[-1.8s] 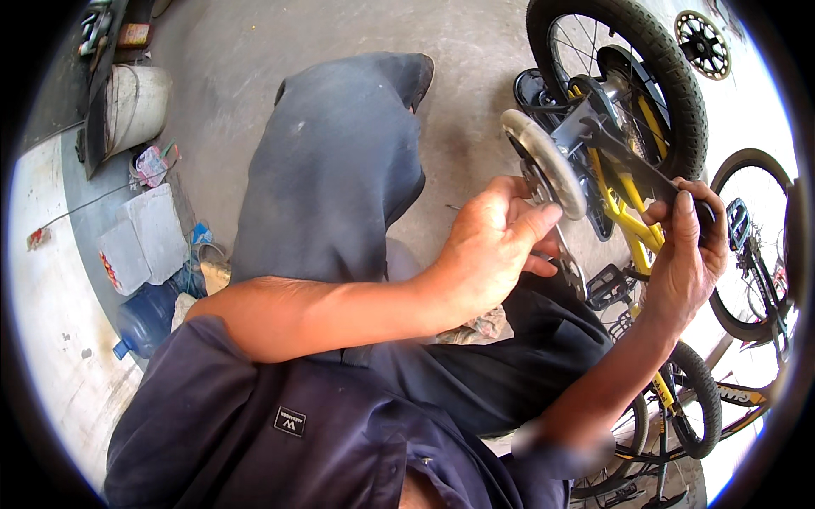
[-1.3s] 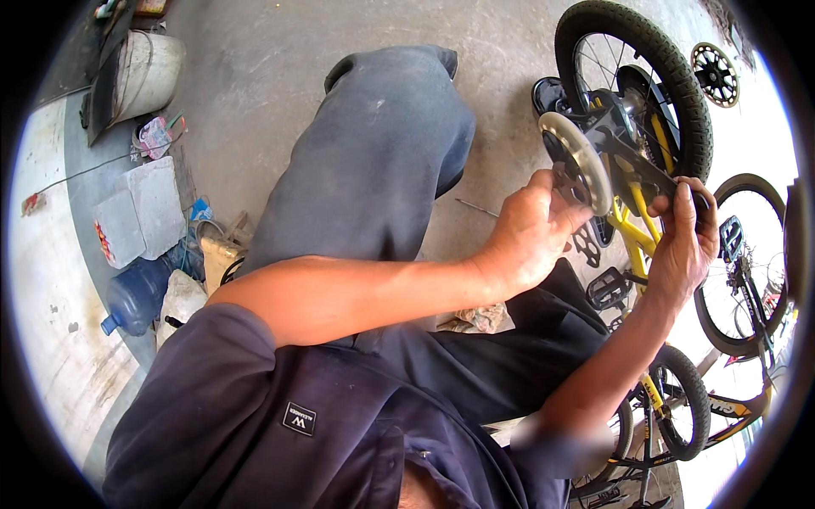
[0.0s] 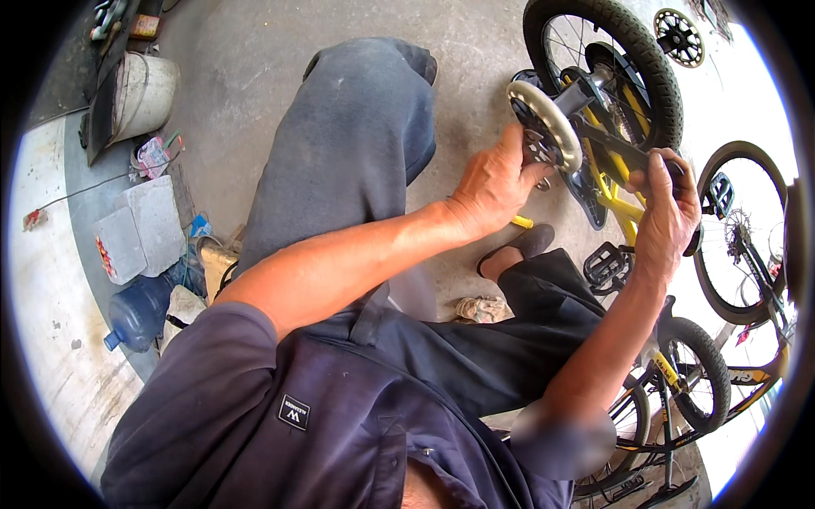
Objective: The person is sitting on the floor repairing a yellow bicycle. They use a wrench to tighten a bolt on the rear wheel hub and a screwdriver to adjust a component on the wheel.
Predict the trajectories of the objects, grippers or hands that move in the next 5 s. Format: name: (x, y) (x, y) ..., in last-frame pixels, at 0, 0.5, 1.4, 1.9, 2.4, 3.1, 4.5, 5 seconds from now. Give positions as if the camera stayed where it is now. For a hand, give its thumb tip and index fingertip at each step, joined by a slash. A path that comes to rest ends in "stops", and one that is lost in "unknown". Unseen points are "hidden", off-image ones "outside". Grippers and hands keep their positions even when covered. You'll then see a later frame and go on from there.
flat silver multi-hole wrench: (537, 155) (518, 183) (545, 179) (548, 181) (539, 153) (537, 165) (555, 160) (561, 162)
dark open-end wrench: (625, 150) (632, 162) (624, 163) (623, 164) (621, 162) (620, 163) (621, 176) (603, 223)
left hand: (541, 168)/(526, 142) (527, 167)/(523, 164) (545, 156)/(546, 153) (547, 163)/(546, 155) (552, 166)/(524, 152) (535, 160)/(509, 141) (551, 159)/(519, 142) (551, 153)/(521, 146)
right hand: (657, 156)/(653, 149) (661, 166)/(658, 158) (654, 167)/(651, 159) (653, 166)/(651, 158) (649, 163)/(646, 156) (645, 163)/(642, 156) (643, 172)/(637, 166) (627, 191)/(617, 195)

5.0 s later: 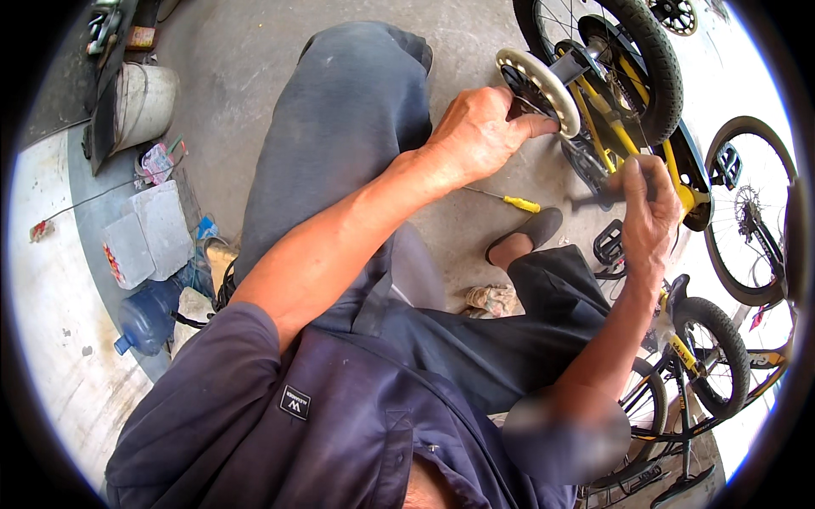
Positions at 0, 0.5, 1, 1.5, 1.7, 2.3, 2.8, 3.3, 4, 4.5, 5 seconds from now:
flat silver multi-hole wrench: (560, 135) (558, 132) (563, 134) (554, 128) (545, 125) (546, 123) (566, 134) (567, 132) (555, 158) (536, 156) (543, 160)
dark open-end wrench: (609, 196) (614, 185) (611, 182) (594, 177) (596, 178) (603, 182) (609, 185) (613, 180) (588, 193) (617, 198) (643, 203)
left hand: (549, 125)/(519, 122) (539, 128)/(523, 126) (514, 102)/(517, 49) (516, 96)/(527, 47) (516, 94)/(531, 46) (515, 93)/(532, 42) (520, 100)/(528, 40) (508, 106)/(486, 71) (502, 102)/(518, 130) (500, 106)/(517, 125) (503, 97)/(520, 125)
right hand: (631, 160)/(621, 166) (588, 166)/(600, 162) (588, 164)/(603, 164) (573, 161)/(583, 161) (558, 156)/(567, 155) (555, 151)/(567, 151) (586, 164)/(605, 167) (586, 149)/(610, 159) (566, 172)/(593, 165) (548, 170)/(583, 152) (701, 173)/(673, 174)

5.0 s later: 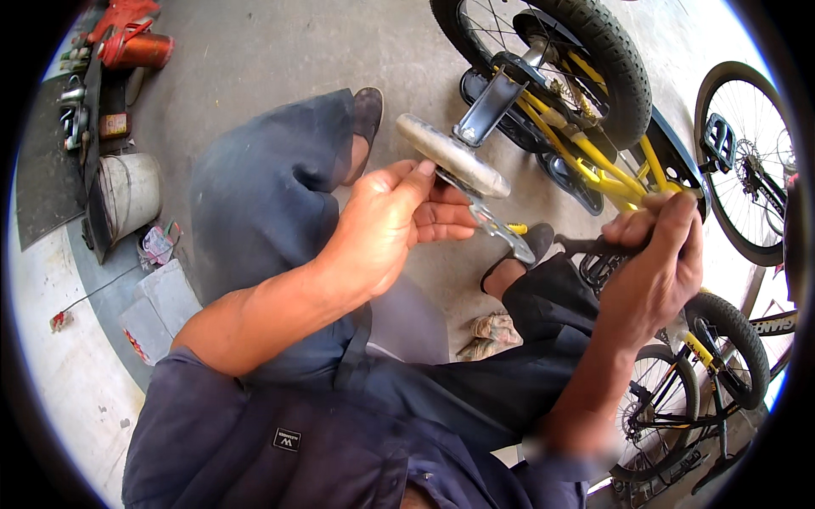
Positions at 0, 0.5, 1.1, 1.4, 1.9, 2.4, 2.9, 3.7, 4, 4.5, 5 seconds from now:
flat silver multi-hole wrench: (486, 219) (486, 227) (498, 215) (500, 216) (505, 220) (502, 217) (498, 206) (499, 216) (506, 210) (507, 218) (500, 219)
dark open-end wrench: (609, 247) (613, 226) (599, 224) (592, 222) (579, 223) (597, 227) (614, 232) (605, 209) (592, 212) (622, 194) (565, 143)
left hand: (427, 160)/(456, 183) (436, 167)/(462, 180) (440, 180)/(462, 179) (442, 182)/(462, 179) (444, 180)/(458, 174) (450, 177)/(457, 173) (453, 178)/(461, 171) (446, 179)/(464, 172) (450, 175)/(464, 174) (445, 179)/(462, 172) (447, 182)/(460, 175)
right hand: (682, 194)/(646, 198) (677, 163)/(642, 172) (639, 154)/(617, 170) (629, 152)/(607, 171) (606, 155)/(588, 175) (550, 213)/(548, 216) (651, 149)/(624, 163) (636, 142)/(629, 151) (628, 153)/(613, 160) (681, 165)/(655, 166) (648, 148)/(631, 122)

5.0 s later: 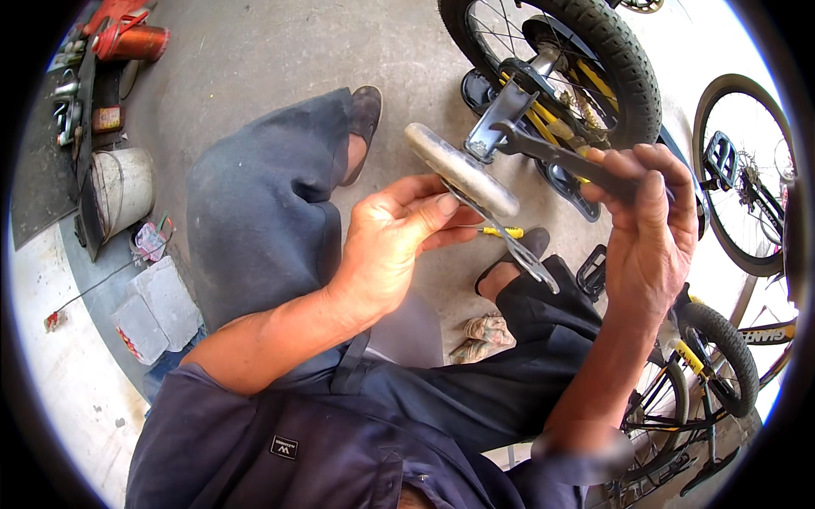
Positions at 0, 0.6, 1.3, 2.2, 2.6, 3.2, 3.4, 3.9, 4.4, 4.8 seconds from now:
dark open-end wrench: (573, 163) (549, 159) (545, 158) (578, 123) (557, 147) (540, 153) stops
right hand: (656, 174)/(641, 145) (623, 186)/(601, 157) (631, 185)/(598, 137) (621, 141)/(605, 130) (608, 139)/(588, 133) (595, 143)/(575, 130) (600, 145)/(579, 128) (593, 143)/(575, 134) (600, 155)/(583, 146) (601, 154)/(587, 146)

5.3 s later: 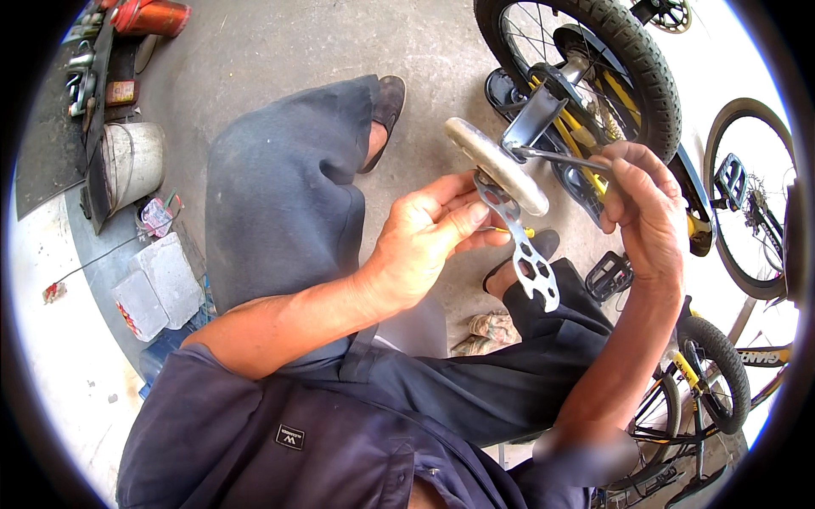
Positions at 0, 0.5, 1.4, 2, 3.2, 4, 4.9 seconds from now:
flat silver multi-hole wrench: (517, 237) (530, 236) (542, 232) (539, 225) (532, 243) (532, 243) (511, 229)
dark open-end wrench: (569, 159) (569, 158) (577, 166) (575, 164) (571, 166) (573, 176) (644, 125)
left hand: (481, 204)/(494, 177) (492, 194)/(492, 184) (508, 210)/(489, 180) (511, 200)/(489, 184) (478, 183)/(490, 184) (477, 179)/(494, 181) (481, 190)/(478, 168)
right hand: (623, 158)/(608, 150) (621, 158)/(607, 150) (625, 169)/(614, 158) (623, 167)/(611, 157) (620, 163)/(609, 154) (627, 188)/(611, 188) (662, 199)/(666, 154)

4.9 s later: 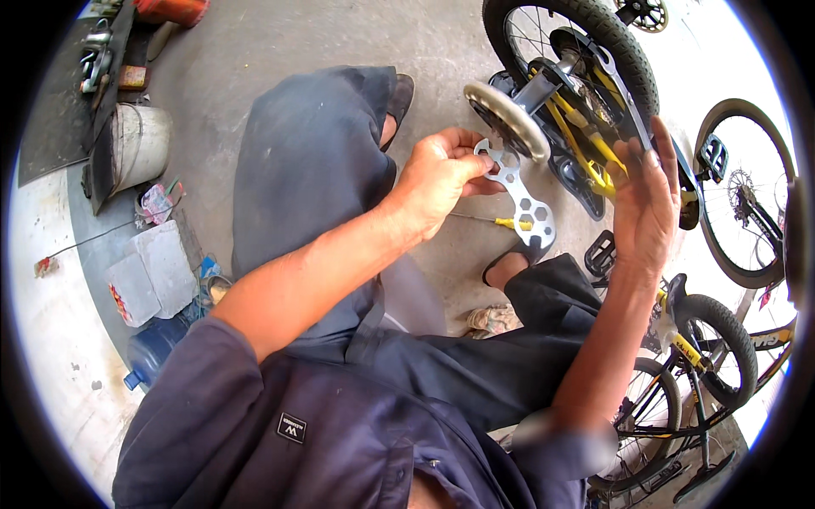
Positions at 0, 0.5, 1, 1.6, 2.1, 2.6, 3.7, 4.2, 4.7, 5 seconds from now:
flat silver multi-hole wrench: (517, 193) (438, 181) (471, 189) (480, 205) (474, 194) (489, 196) (512, 159) (519, 159) stops
dark open-end wrench: (627, 99) (596, 176) (610, 216) (584, 202) (600, 172) (608, 198) (531, 191) (540, 186) stops
left hand: (491, 155)/(487, 142) (437, 120)/(445, 131) (453, 130)/(465, 136) (479, 152)/(486, 158) (467, 135)/(481, 146) (476, 145)/(494, 149) (491, 144)/(498, 141) (491, 137)/(498, 140) (494, 136)/(501, 138) (492, 132)/(498, 134)
right hand: (647, 157)/(648, 124) (624, 211)/(624, 187) (645, 237)/(642, 220) (626, 215)/(626, 206) (636, 227)/(625, 177) (560, 202)/(549, 185) (520, 197)/(530, 182) (524, 185)/(536, 178) (534, 185)/(545, 177) (533, 189)/(545, 178)

